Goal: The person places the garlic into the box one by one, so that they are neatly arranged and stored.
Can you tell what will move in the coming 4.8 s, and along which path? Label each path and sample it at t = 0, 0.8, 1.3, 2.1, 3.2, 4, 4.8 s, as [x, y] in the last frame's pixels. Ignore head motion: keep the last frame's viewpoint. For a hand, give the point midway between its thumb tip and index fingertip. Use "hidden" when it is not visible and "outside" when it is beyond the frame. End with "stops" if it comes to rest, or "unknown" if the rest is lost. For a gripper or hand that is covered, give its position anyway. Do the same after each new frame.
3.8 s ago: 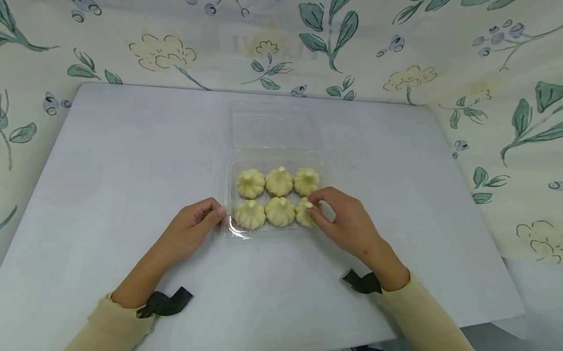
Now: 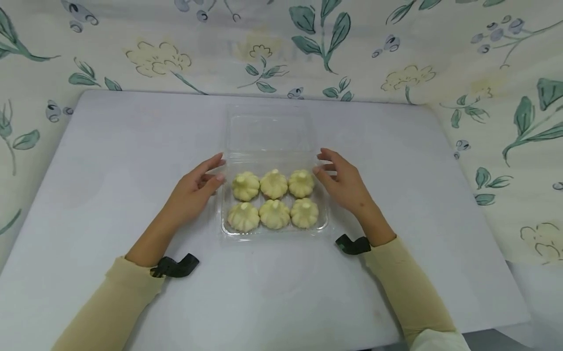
right hand: [312, 160] [312, 158] [312, 158] [313, 160] [312, 163] [324, 159] [319, 169]

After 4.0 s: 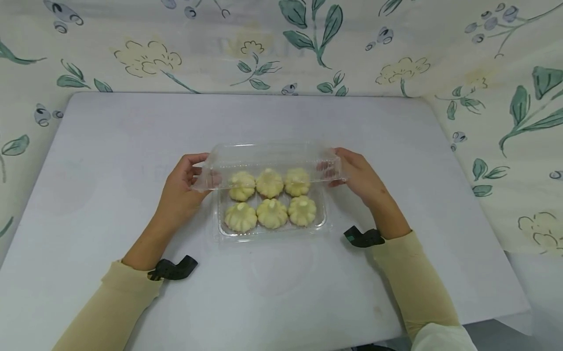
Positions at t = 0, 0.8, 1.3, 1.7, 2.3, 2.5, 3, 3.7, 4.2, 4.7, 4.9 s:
left hand: [209, 169] [202, 170] [205, 211] [210, 229] [213, 227] [212, 231] [214, 233] [213, 236] [213, 236] [214, 232] [214, 230]
right hand: [319, 155] [315, 166] [314, 167] [314, 167] [318, 172] [323, 185] [327, 206] stops

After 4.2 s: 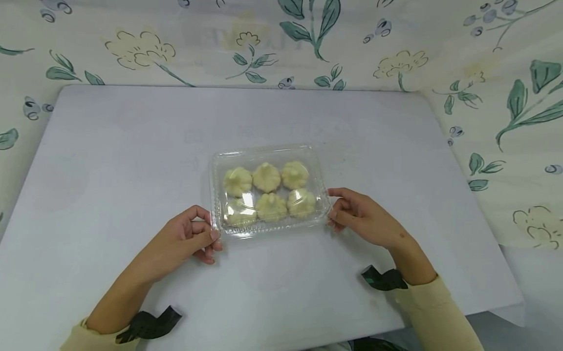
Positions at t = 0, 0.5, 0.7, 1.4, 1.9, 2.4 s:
clear plastic clamshell box: [269, 190] [269, 189] [269, 188] [270, 181] [271, 172] hidden
left hand: [209, 232] [210, 228] [210, 226] [209, 209] [209, 197] unknown
right hand: [322, 203] [321, 202] [321, 201] [321, 194] [320, 186] unknown

